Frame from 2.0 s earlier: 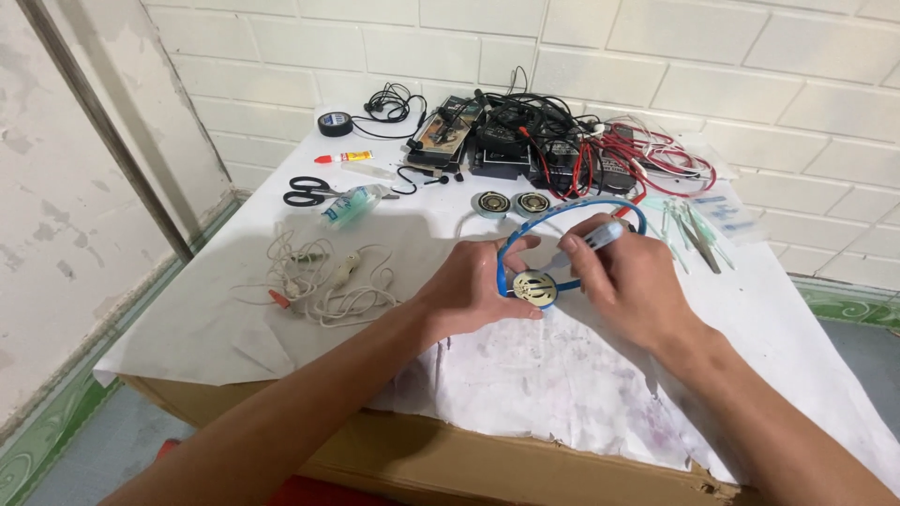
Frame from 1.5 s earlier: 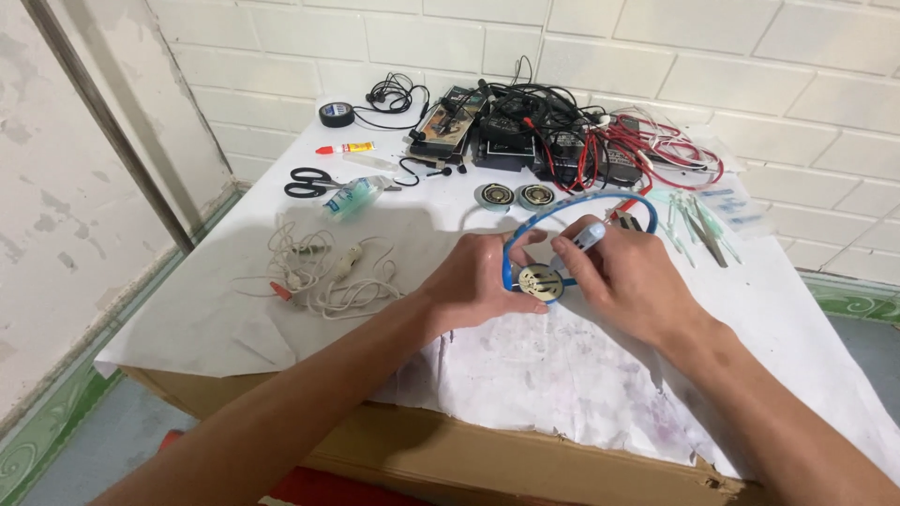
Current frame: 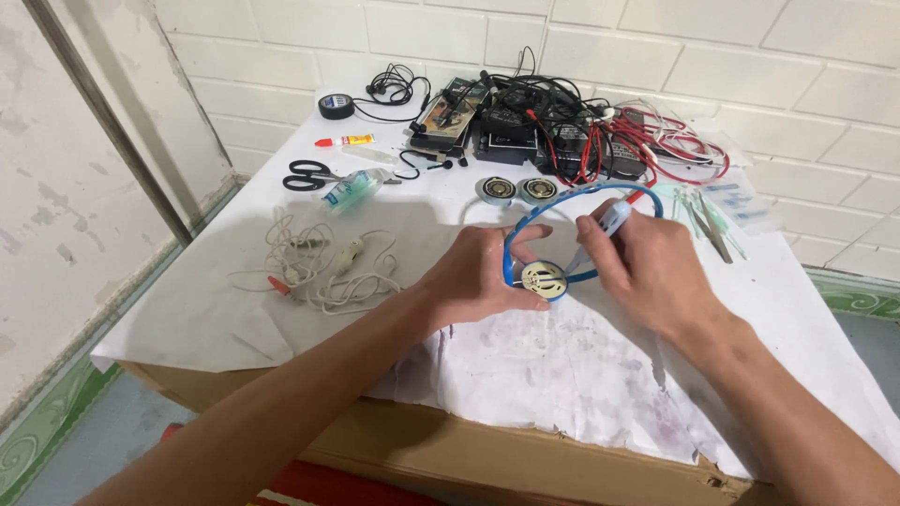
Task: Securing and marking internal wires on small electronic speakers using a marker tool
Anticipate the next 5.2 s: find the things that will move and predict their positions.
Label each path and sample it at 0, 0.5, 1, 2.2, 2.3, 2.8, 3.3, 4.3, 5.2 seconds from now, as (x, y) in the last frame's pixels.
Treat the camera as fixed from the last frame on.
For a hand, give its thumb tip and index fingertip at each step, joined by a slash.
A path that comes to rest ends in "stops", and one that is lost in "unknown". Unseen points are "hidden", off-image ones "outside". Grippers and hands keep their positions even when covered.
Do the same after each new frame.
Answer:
light blue marker tool: (600, 231) (606, 243) (590, 252) (595, 240) (591, 245) (590, 243) (590, 240) (615, 231) (613, 235)
right hand: (589, 225)/(588, 239) (589, 237)/(582, 245) (571, 258)/(566, 249) (575, 243)/(572, 236) (571, 248)/(569, 239) (571, 249)/(565, 247) (567, 244)/(572, 248) (587, 240)/(595, 237) (609, 224)/(604, 242)

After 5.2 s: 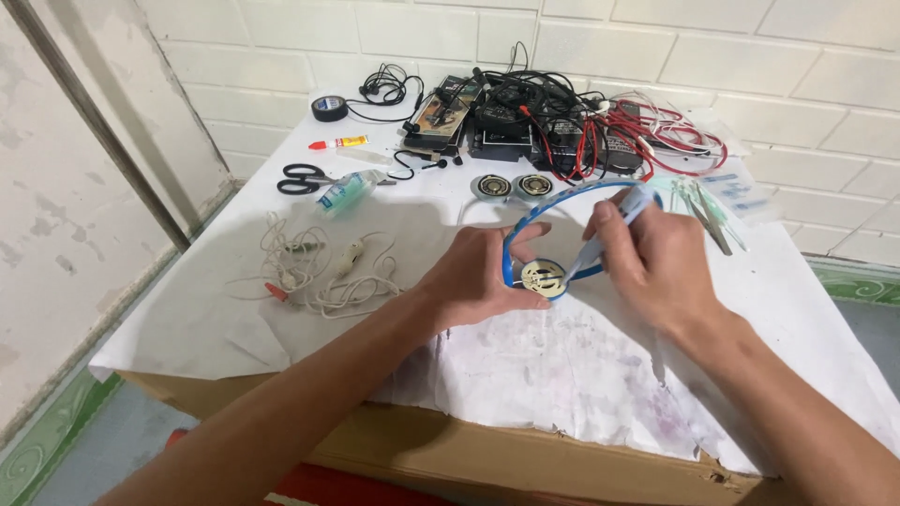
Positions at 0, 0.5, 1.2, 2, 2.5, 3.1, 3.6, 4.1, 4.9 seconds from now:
light blue marker tool: (609, 231) (590, 245) (606, 239) (603, 234) (590, 235) (597, 226) (602, 217) (648, 297) (623, 280)
right hand: (604, 219)/(600, 237) (561, 252)/(563, 250) (587, 240)/(576, 232) (585, 237)/(585, 246) (565, 241)/(569, 237) (580, 227)/(580, 244) (580, 227)/(594, 243) (614, 295)/(608, 283) (587, 282)/(585, 280)

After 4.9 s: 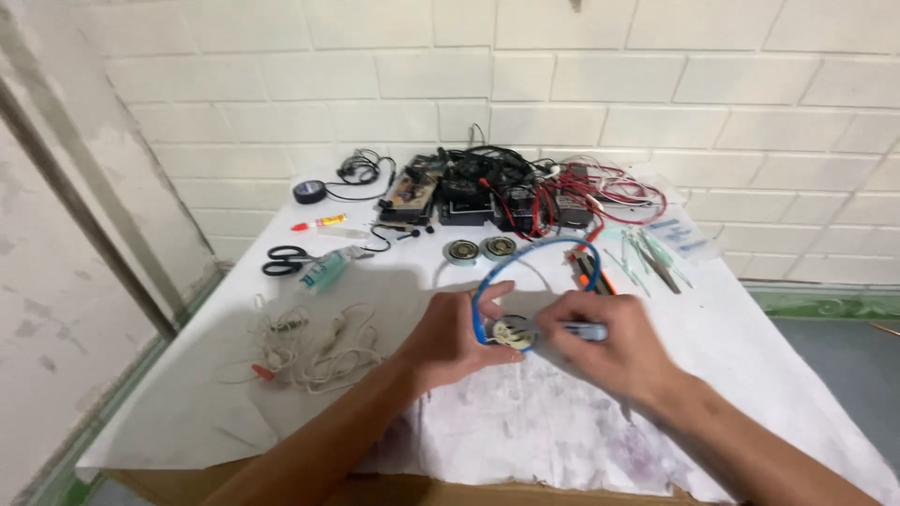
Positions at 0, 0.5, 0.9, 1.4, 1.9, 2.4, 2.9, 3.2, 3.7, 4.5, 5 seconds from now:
light blue marker tool: (577, 330) (580, 319) (580, 325) (562, 318) (569, 288) (561, 302) (563, 303) (559, 311) (559, 313) (583, 303) (571, 304)
right hand: (546, 335)/(544, 333) (555, 317)/(556, 317) (559, 326)/(555, 325) (539, 344)/(538, 322) (552, 299)/(553, 305) (548, 314)/(544, 299) (546, 320)/(543, 300) (544, 321)/(540, 301) (542, 322)/(537, 302) (558, 313)/(562, 305) (551, 311)/(550, 308)

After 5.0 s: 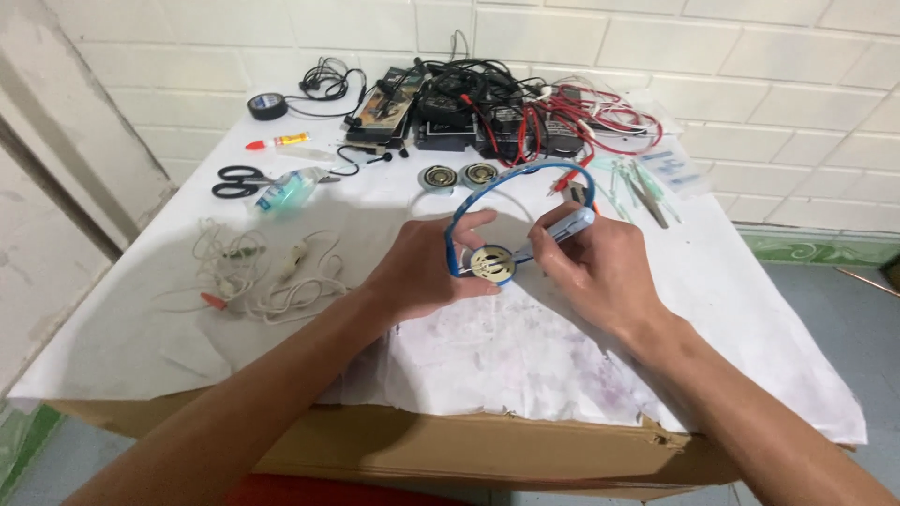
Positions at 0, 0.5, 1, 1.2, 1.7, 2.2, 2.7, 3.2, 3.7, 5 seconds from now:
light blue marker tool: (560, 231) (547, 232) (542, 249) (545, 256) (543, 256) (581, 252) (567, 241) (555, 244) (544, 245) (560, 235)
right hand: (537, 238)/(536, 235) (527, 239)/(521, 230) (528, 259)/(516, 244) (525, 262)/(514, 246) (529, 258)/(519, 248) (561, 261)/(549, 244) (533, 237)/(534, 247) (524, 238)/(520, 241) (521, 246)/(510, 249) (522, 242)/(531, 231)

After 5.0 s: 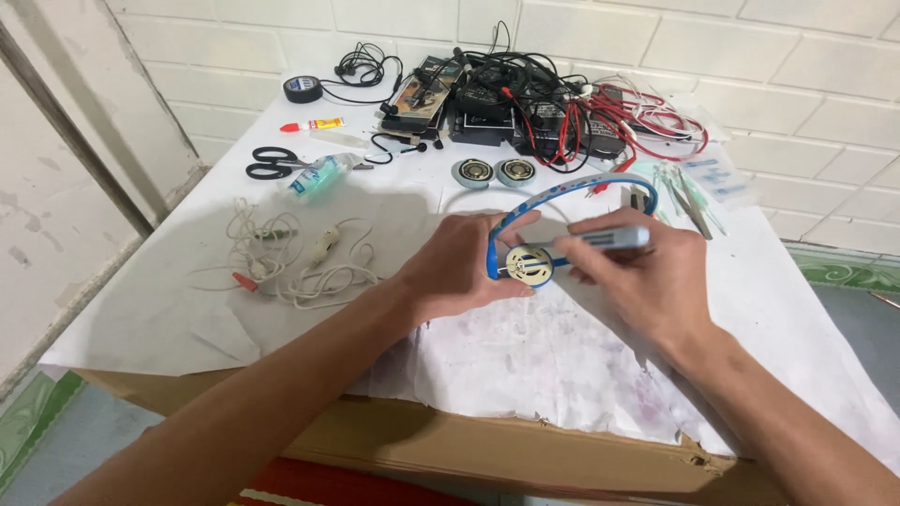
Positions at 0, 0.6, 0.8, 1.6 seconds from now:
light blue marker tool: (605, 239) (598, 264) (605, 252) (615, 260)
right hand: (563, 243)/(573, 233) (557, 248)/(565, 263) (560, 239)/(568, 259) (585, 247)/(586, 257)

